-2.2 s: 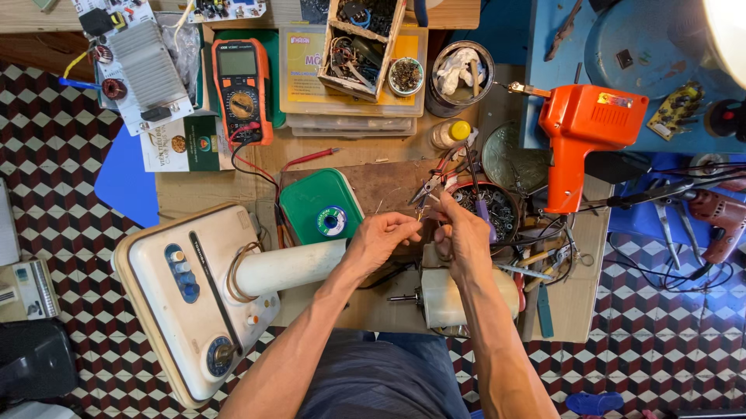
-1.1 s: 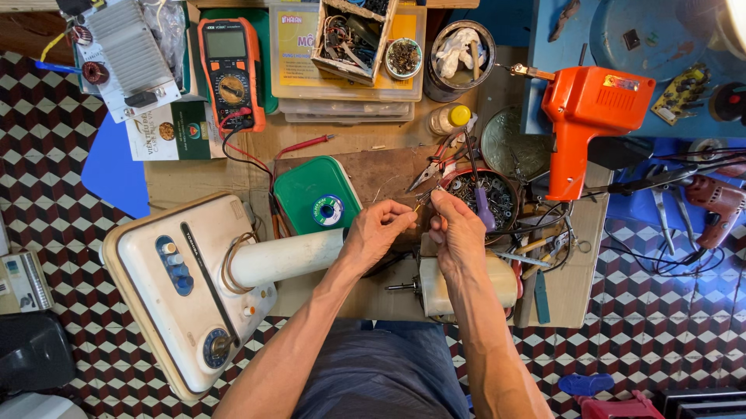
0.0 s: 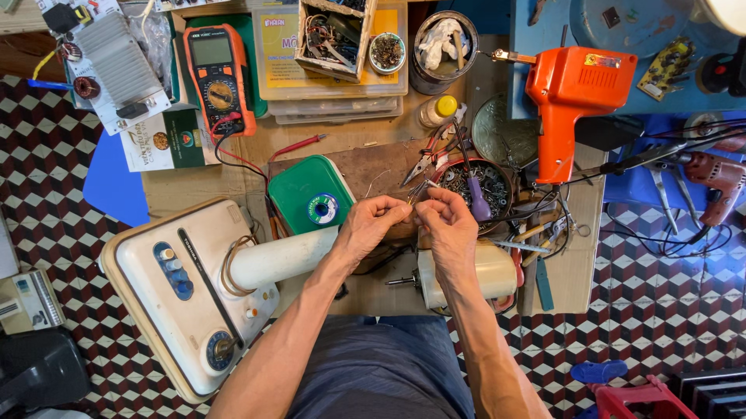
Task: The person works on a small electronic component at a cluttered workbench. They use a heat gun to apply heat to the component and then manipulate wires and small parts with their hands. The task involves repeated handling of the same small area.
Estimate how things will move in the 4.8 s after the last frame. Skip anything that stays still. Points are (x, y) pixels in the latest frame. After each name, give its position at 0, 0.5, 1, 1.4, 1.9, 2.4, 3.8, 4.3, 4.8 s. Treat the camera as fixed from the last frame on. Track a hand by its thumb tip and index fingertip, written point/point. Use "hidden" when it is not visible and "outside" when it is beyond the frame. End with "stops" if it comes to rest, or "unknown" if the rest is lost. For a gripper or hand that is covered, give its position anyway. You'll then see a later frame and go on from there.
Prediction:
right hand: (423, 206)/(429, 192) (426, 201)/(421, 199) (422, 197)/(417, 197) (424, 196)/(420, 196) (423, 196)/(421, 197) (436, 198)/(421, 204) (418, 221)/(421, 212) (423, 220)/(424, 212) (425, 220)/(425, 212)

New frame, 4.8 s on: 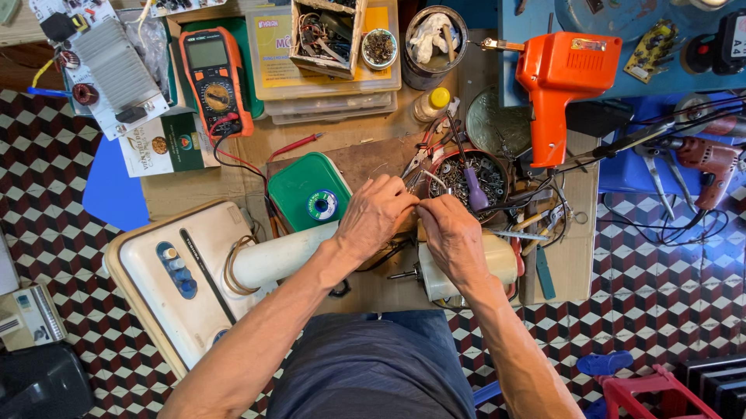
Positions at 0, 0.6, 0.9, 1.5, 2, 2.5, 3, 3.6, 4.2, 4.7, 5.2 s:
bundle of thin fan wires: (417, 196) (417, 199) (422, 196) (421, 197) (422, 196) (426, 197) (418, 164) (415, 167) (417, 164) (441, 154) (442, 156)
left hand: (410, 212)/(414, 201) (412, 211)/(408, 203) (412, 210)/(415, 201) (413, 207)/(416, 202) (414, 209)/(413, 203) (417, 205)/(412, 197) (414, 184)/(410, 175) (408, 172)/(398, 156) (408, 140)/(406, 146) (433, 158)/(432, 151) (438, 167)/(441, 158)
right hand: (421, 213)/(421, 206) (419, 206)/(415, 211) (426, 218)/(437, 198) (426, 211)/(428, 201) (427, 209)/(430, 201) (442, 201)/(436, 202) (479, 246)/(476, 231) (428, 162)/(422, 157) (428, 166)/(432, 164) (438, 161)/(434, 164) (450, 174)/(450, 158)

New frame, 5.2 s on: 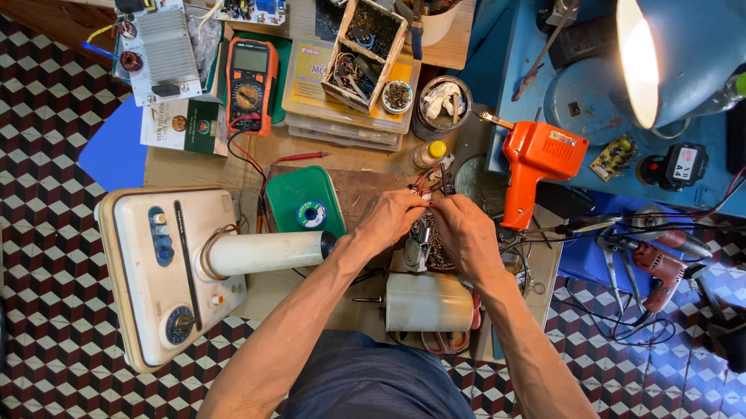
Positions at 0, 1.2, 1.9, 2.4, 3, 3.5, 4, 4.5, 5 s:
bundle of thin fan wires: (428, 201) (439, 201) (425, 205) (408, 222) (408, 222) (408, 222) (408, 222) (411, 208) (427, 212)
blue desk lamp: (678, 56) (678, 56) (678, 56) (678, 56) (621, 75) (662, 66) stops
left hand: (423, 210)/(426, 203) (426, 212)/(428, 207) (422, 215)/(421, 208) (508, 130)/(505, 122) (551, 109)/(543, 96) (471, 181)/(469, 183) (396, 249)/(390, 263) (405, 213)/(396, 206) (406, 218)/(409, 207)
right hand: (431, 214)/(435, 200) (438, 222)/(441, 197) (433, 211)/(435, 210) (527, 195)/(558, 197) (522, 206)/(545, 197) (540, 216)/(547, 205) (409, 257)/(406, 244) (446, 208)/(441, 210) (439, 205)/(438, 195)

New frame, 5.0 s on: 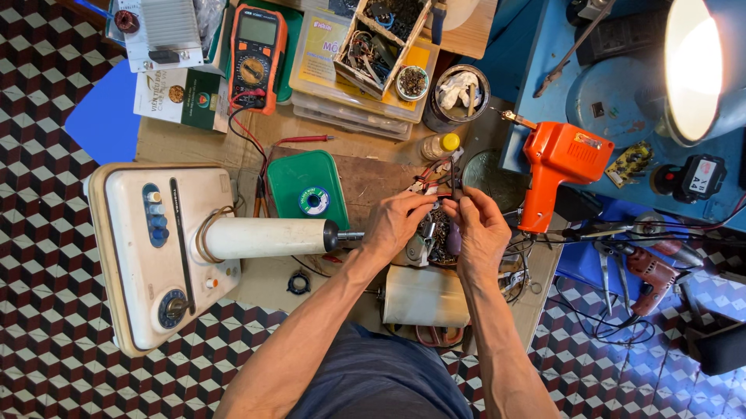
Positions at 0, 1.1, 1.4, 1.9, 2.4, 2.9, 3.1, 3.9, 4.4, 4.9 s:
bundle of thin fan wires: (438, 200) (440, 205) (441, 203) (439, 203) (430, 205) (423, 203) (423, 203) (412, 195) (405, 196) (402, 200)
left hand: (429, 207)/(433, 196) (431, 208)/(434, 198) (431, 208)/(435, 199) (430, 208)/(431, 199) (429, 213)/(431, 191) (419, 211)/(424, 183) (427, 210)/(426, 193) (412, 204)/(409, 191) (407, 193)/(401, 188) (402, 200)/(397, 198)
right hand: (466, 197)/(465, 186) (461, 197)/(459, 189) (461, 196)/(459, 190) (453, 198)/(452, 191) (439, 202)/(457, 185) (421, 214)/(445, 184) (426, 215)/(431, 198) (421, 204)/(423, 194) (424, 204)/(427, 189) (427, 203)/(422, 197)

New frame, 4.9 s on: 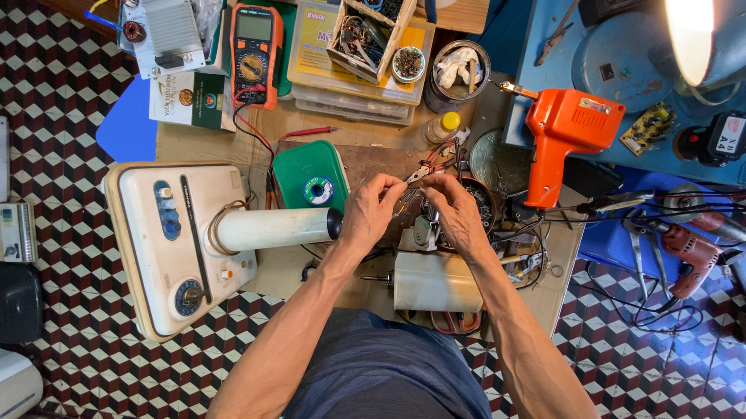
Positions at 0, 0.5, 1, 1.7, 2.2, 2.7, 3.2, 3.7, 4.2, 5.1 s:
left hand: (402, 186)/(398, 186) (406, 184)/(400, 182) (401, 220)/(392, 202) (395, 203)/(391, 197) (399, 199)/(397, 196) (400, 199)/(401, 195) stops
right hand: (428, 188)/(424, 183) (418, 194)/(417, 185) (419, 187)/(419, 182) (415, 196)/(417, 188) (410, 197)/(411, 195) stops

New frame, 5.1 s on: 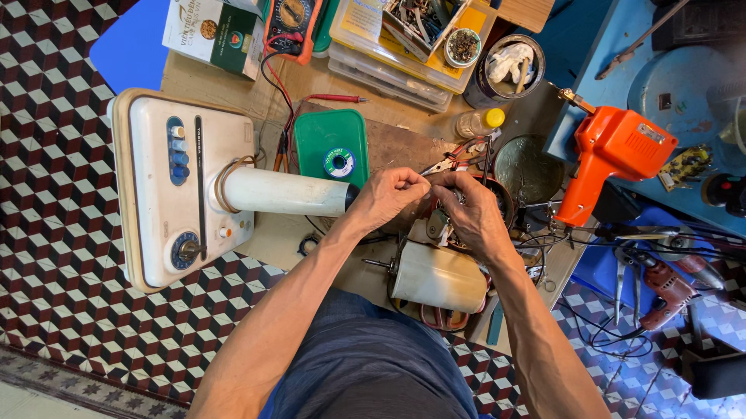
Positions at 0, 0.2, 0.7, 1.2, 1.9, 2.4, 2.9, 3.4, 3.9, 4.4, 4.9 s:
bundle of thin fan wires: (431, 185) (431, 185) (431, 184) (431, 186) (430, 185) (433, 184) (435, 195) (433, 186) (431, 185) (445, 178) (439, 180)
left hand: (426, 188)/(426, 189) (426, 187)/(425, 189) (426, 186)/(426, 187) (429, 195)/(424, 179) (426, 195)/(423, 184) (430, 196)/(427, 188) (434, 203)/(427, 193) (428, 191)/(425, 186) (435, 195)/(430, 166) (438, 184)/(437, 175) (432, 178)/(426, 176)
right hand: (437, 191)/(438, 187) (436, 190)/(437, 189) (435, 191)/(437, 194) (438, 188)/(440, 186) (436, 189)/(438, 187) (439, 191)/(443, 189) (442, 188)/(436, 182) (442, 185)/(436, 181) (451, 191)/(445, 176) stops

